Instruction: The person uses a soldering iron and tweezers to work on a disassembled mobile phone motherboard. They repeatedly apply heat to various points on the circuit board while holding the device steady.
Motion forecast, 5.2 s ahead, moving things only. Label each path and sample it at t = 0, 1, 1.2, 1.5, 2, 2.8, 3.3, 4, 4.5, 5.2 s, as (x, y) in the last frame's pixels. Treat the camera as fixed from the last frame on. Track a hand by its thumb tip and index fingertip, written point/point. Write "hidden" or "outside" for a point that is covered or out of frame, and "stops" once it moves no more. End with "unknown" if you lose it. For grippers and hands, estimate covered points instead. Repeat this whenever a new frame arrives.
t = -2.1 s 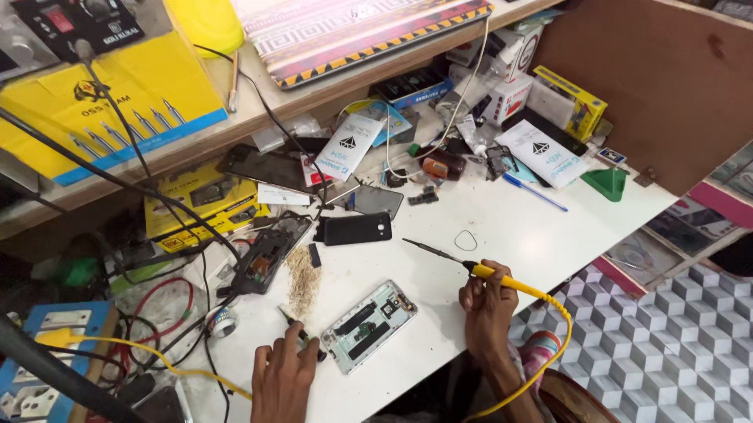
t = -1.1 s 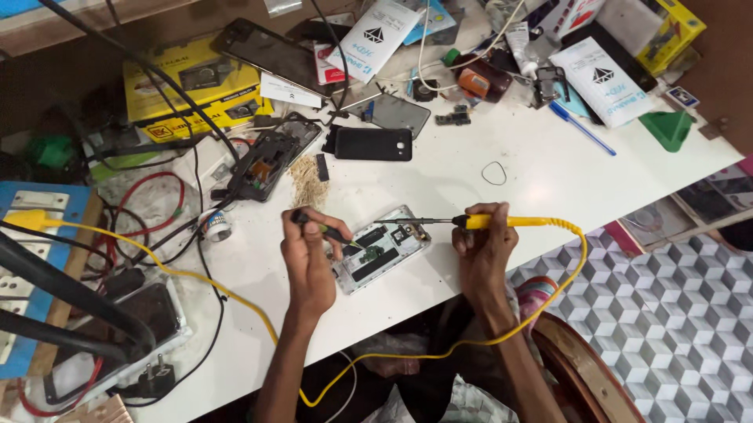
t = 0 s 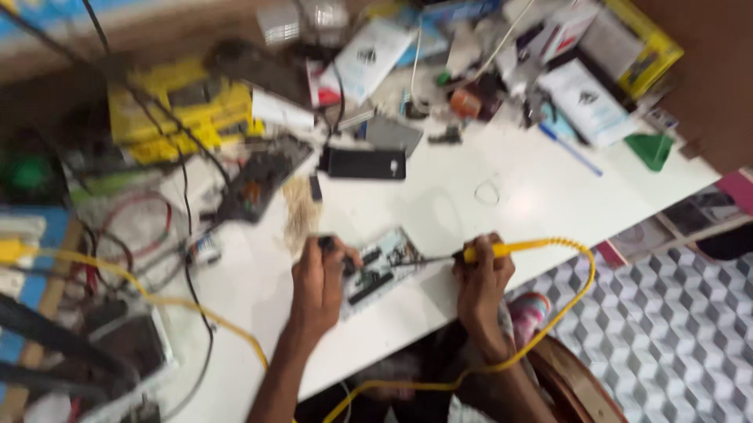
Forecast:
yellow soldering iron: (476, 253) (466, 256) (462, 256) (459, 254) (460, 253) (456, 254) (456, 254) (462, 255) (456, 254) (462, 257)
right hand: (485, 240)/(475, 251) (475, 238)/(461, 251) (473, 238)/(459, 251) (470, 237)/(456, 252) (471, 236)/(458, 251) (468, 237)/(454, 252) (464, 238)/(454, 253) (472, 235)/(459, 250) (465, 238)/(453, 253) (473, 237)/(462, 251)

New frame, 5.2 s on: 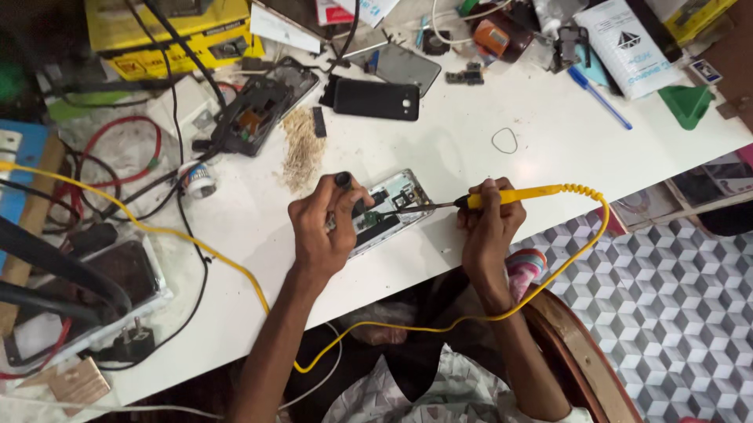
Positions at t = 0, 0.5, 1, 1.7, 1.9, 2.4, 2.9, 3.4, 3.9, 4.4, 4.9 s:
yellow soldering iron: (476, 201) (492, 201) (735, 232) outside outside outside outside outside (583, 169) (506, 170) (526, 176)
black-handled precision screwdriver: (349, 193) (352, 193) (326, 194) (345, 194) (349, 192) (348, 199) (353, 203) (347, 211) stops
left hand: (353, 186)/(357, 190) (354, 185)/(359, 183) (334, 190)/(336, 190) (348, 192)/(351, 188) (351, 193)/(354, 193) (347, 195)/(353, 193) stops
right hand: (492, 180)/(477, 195) (509, 186)/(490, 196) outside/(743, 230) outside outside outside outside outside (620, 163)/(588, 152) (527, 163)/(508, 164) (544, 167)/(522, 171)

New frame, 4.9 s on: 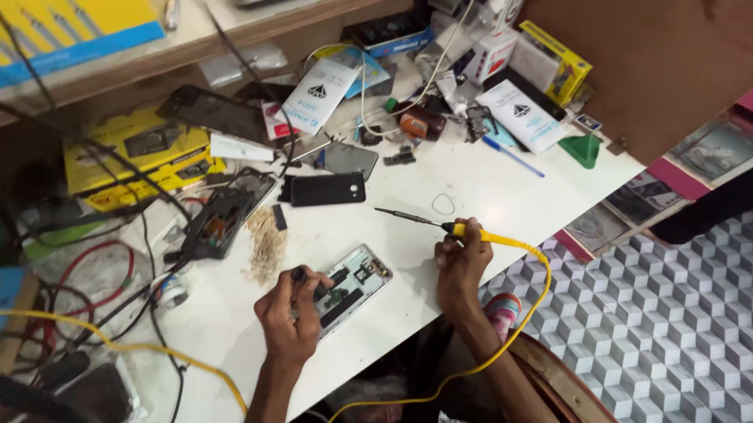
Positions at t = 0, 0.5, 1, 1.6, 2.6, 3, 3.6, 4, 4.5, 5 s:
yellow soldering iron: (462, 230) (431, 252) (418, 254) (419, 261) (451, 233) (445, 231) (451, 232) (451, 228) (447, 224) (453, 227)
left hand: (307, 277)/(313, 275) (306, 269)/(311, 270) (306, 266)/(310, 271) (304, 274)/(312, 273) (297, 266)/(301, 270) (299, 256)/(306, 259) (301, 269)/(304, 275) stops
right hand: (474, 220)/(459, 227) (440, 238)/(430, 252) (423, 234)/(411, 250) (417, 241)/(410, 256) (460, 226)/(447, 236) (457, 222)/(442, 232) (460, 218)/(448, 229) (462, 215)/(449, 226) (461, 216)/(446, 228) (464, 217)/(453, 224)

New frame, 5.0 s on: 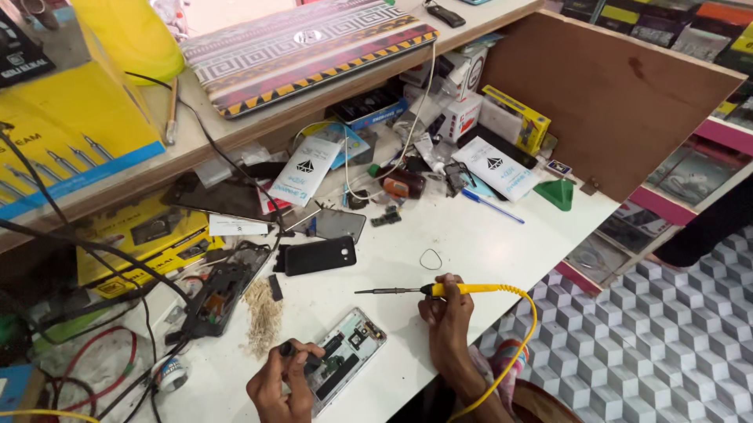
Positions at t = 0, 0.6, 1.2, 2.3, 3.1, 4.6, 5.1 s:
yellow soldering iron: (441, 289) (444, 288) (448, 279) (446, 286) (445, 284) (451, 304) (438, 313)
left hand: (296, 349)/(304, 354) (298, 349)/(302, 352) (299, 351)/(305, 353) (300, 346)/(304, 347) (308, 344)/(310, 337) (298, 356)/(304, 356) (299, 355)/(305, 355)
right hand: (450, 279)/(441, 287) (452, 274)/(442, 285) (462, 274)/(447, 278) (453, 274)/(442, 284) (454, 277)/(443, 284) (461, 282)/(449, 298) (440, 288)/(435, 304)

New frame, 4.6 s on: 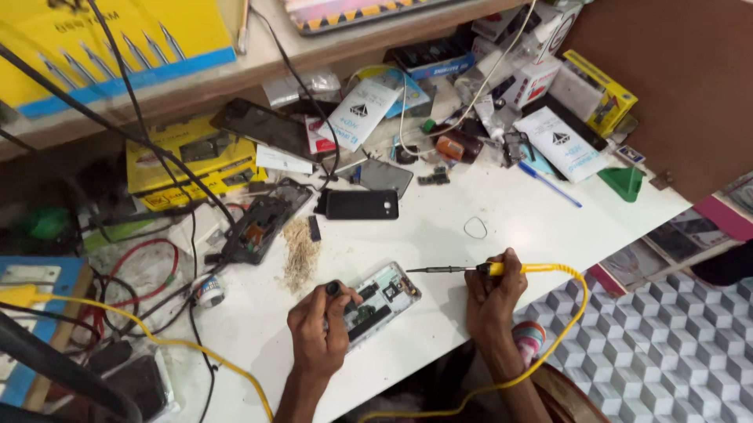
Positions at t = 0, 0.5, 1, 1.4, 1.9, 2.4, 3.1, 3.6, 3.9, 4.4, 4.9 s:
yellow soldering iron: (498, 269) (482, 276) (453, 273) (457, 272) (470, 264) (470, 268) (470, 268) (468, 267) (477, 259) (455, 270) (477, 269)
black-handled precision screwdriver: (340, 296) (340, 293) (342, 295) (345, 296) (336, 289) (339, 295) (338, 295) (336, 293) (336, 281) (338, 289) (332, 285)
right hand: (514, 249)/(497, 263) (489, 251)/(481, 267) (461, 250)/(448, 269) (462, 246)/(449, 266) (480, 246)/(466, 263) (480, 248)/(464, 264) (479, 245)/(465, 262) (479, 246)/(464, 260) (487, 242)/(474, 258) (461, 246)/(450, 264) (483, 250)/(473, 265)

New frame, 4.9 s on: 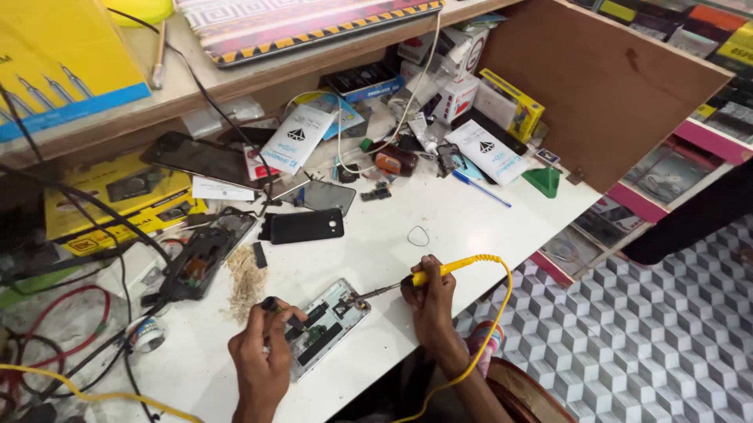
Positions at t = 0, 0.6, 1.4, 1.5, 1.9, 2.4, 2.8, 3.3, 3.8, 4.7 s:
yellow soldering iron: (421, 278) (407, 282) stops
right hand: (425, 260)/(418, 275) (410, 264)/(404, 279) (398, 265)/(392, 282) stops

